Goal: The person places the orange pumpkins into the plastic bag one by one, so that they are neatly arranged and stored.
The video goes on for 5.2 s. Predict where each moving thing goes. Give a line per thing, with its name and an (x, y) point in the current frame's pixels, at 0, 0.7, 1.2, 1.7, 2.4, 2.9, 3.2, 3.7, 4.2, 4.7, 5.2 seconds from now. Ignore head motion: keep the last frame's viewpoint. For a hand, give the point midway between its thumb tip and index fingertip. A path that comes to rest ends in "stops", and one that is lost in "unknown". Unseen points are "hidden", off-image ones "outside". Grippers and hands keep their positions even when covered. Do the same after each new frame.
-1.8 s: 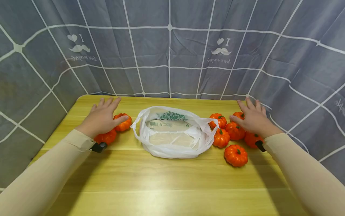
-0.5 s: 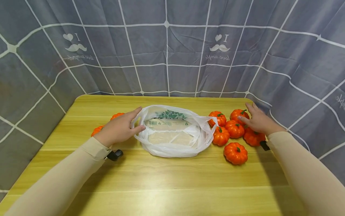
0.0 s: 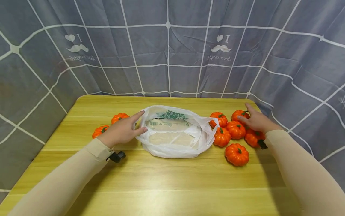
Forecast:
small orange pumpkin: (240, 118) (240, 117) (240, 117) (241, 116) (238, 104) (222, 100) (211, 101) (191, 106) (171, 114) (161, 120) (158, 123)
right hand: (241, 110) (242, 111) (241, 114) (241, 113) (237, 101) (220, 97) (208, 98) (189, 103) (168, 111) (158, 118) (155, 121)

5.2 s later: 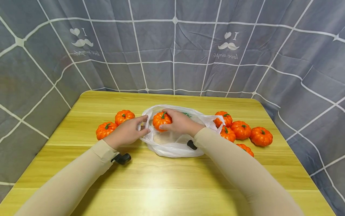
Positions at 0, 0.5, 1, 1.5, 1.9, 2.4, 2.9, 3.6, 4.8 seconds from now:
right hand: (159, 119) (157, 120) (159, 121) (158, 121) (157, 121) (160, 120) (165, 116) (206, 100) (257, 123)

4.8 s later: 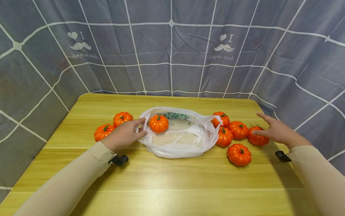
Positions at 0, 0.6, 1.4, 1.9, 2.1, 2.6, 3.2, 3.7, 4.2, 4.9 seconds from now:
small orange pumpkin: (258, 136) (258, 136) (257, 135) (257, 135) (257, 135) (258, 131) (255, 122) (246, 114) (232, 108) (207, 107)
right hand: (253, 123) (254, 130) (252, 133) (252, 134) (252, 133) (253, 130) (249, 120) (240, 112) (225, 106) (201, 106)

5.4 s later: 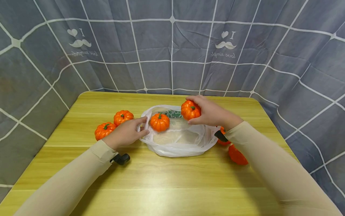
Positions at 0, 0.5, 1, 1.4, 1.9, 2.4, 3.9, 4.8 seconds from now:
small orange pumpkin: (191, 110) (181, 118) (178, 122) stops
right hand: (185, 111) (176, 118) (173, 122) (172, 123) (172, 122) (172, 121) (177, 117) (217, 96)

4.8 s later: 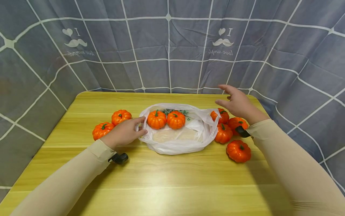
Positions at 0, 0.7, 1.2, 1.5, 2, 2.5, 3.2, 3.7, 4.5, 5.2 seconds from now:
small orange pumpkin: (238, 125) (238, 125) (238, 125) (238, 125) (237, 126) (237, 126) (237, 126) (237, 126) (239, 127) (247, 117)
right hand: (215, 94) (233, 110) (234, 119) (234, 122) (232, 126) (231, 126) (231, 126) (231, 125) (234, 126) (241, 115)

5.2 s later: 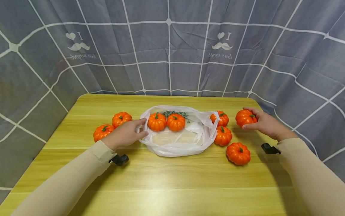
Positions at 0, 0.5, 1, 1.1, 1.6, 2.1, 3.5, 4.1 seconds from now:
small orange pumpkin: (246, 119) (238, 107) (214, 104) (209, 105) (192, 115) (191, 121) (193, 122) (194, 122)
right hand: (241, 117) (233, 104) (208, 103) (203, 104) (186, 114) (186, 121) (189, 122) (191, 122)

